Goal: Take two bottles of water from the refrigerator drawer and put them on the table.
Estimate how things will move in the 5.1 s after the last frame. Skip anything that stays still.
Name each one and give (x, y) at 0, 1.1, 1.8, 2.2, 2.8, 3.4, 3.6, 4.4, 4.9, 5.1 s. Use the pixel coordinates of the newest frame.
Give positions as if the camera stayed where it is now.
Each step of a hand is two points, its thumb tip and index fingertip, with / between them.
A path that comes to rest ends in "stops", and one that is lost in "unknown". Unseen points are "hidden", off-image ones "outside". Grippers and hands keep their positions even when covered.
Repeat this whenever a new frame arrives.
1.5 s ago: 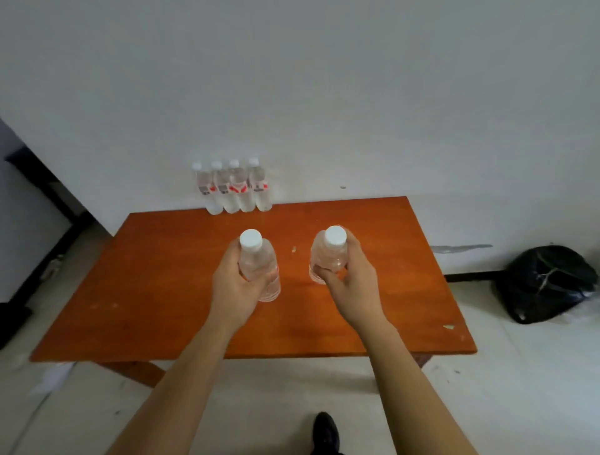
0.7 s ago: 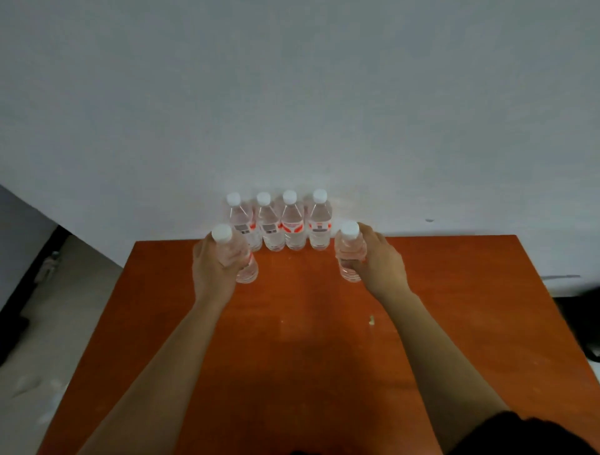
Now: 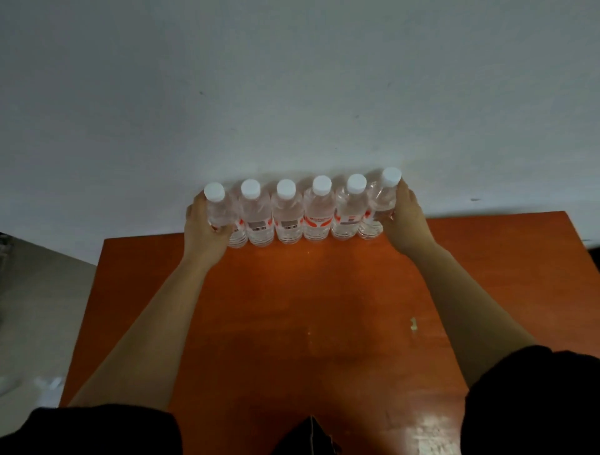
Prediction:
left hand: (235, 221)/(212, 189) (535, 345)/(508, 269) unknown
right hand: (382, 214)/(392, 174) outside unknown

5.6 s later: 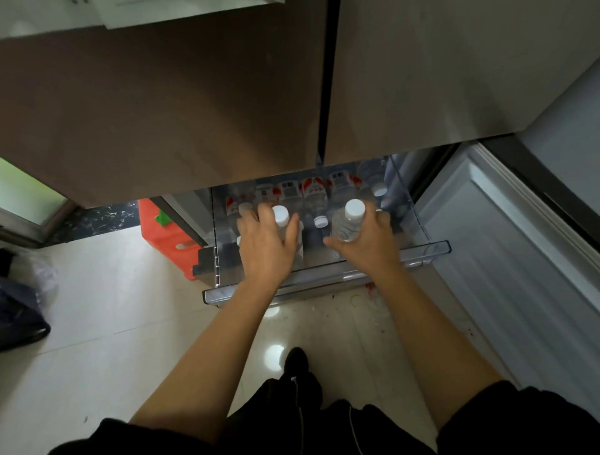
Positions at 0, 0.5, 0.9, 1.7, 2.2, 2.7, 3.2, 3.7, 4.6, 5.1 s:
clear water bottle with white cap: (285, 235) (278, 239) (214, 300) hidden hidden hidden hidden hidden hidden hidden
clear water bottle with white cap: (348, 225) (345, 227) (334, 253) outside hidden hidden hidden hidden hidden hidden
left hand: (297, 218)/(272, 213) (297, 247)/(268, 230) (254, 306)/(189, 285) unknown
right hand: (325, 238)/(355, 206) (330, 241)/(355, 210) (319, 283)/(347, 227) unknown

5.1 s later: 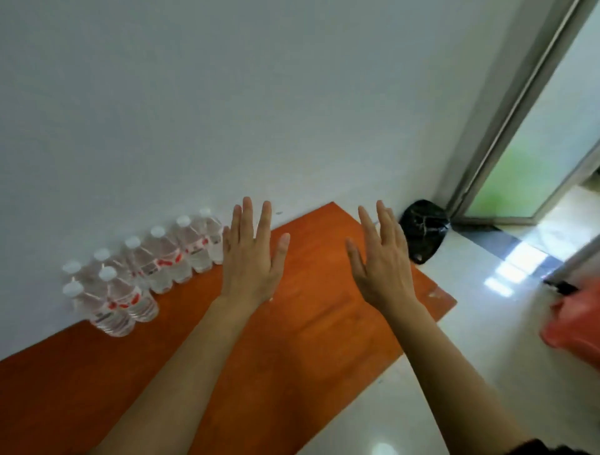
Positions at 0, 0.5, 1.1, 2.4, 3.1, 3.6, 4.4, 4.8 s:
left hand: (284, 233)/(264, 201) outside outside outside outside outside outside outside
right hand: (350, 238)/(364, 208) outside outside outside outside outside outside outside

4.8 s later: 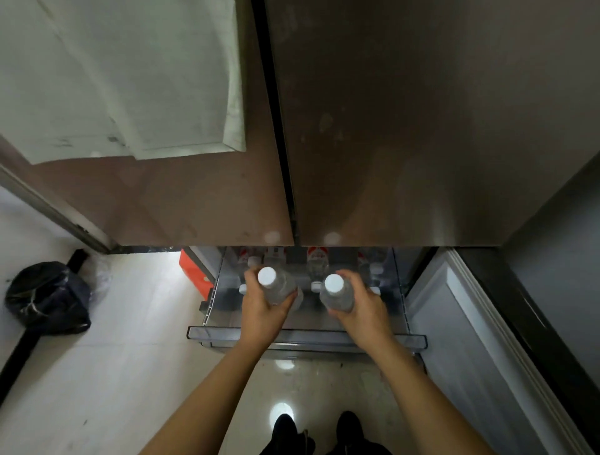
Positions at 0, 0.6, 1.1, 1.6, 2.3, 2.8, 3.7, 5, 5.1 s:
clear water bottle with white cap: (280, 288) outside hidden hidden hidden hidden hidden hidden hidden
clear water bottle with white cap: (337, 294) (97, 389) hidden hidden hidden hidden hidden hidden hidden
left hand: (298, 295)/(270, 270) (40, 422)/outside unknown
right hand: (329, 313)/(337, 275) (120, 391)/(103, 338) unknown

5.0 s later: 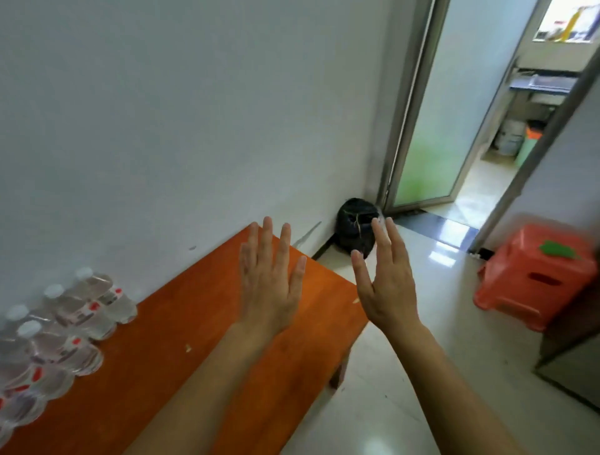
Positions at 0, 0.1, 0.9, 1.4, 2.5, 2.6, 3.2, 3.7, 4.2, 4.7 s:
left hand: (301, 257)/(284, 222) (378, 264)/(361, 224) outside outside outside outside outside outside outside outside
right hand: (355, 251)/(375, 219) (435, 263)/(460, 228) outside outside outside outside outside outside outside outside

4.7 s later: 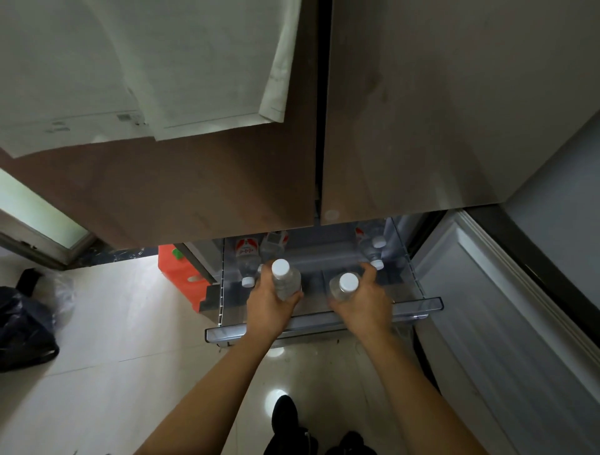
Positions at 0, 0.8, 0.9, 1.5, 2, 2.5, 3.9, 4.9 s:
clear water bottle with white cap: (286, 281) outside outside hidden hidden hidden hidden hidden
clear water bottle with white cap: (343, 287) outside outside hidden hidden hidden hidden hidden
left hand: (304, 292)/(277, 267) outside outside unknown
right hand: (329, 294)/(361, 264) outside/(125, 396) outside unknown

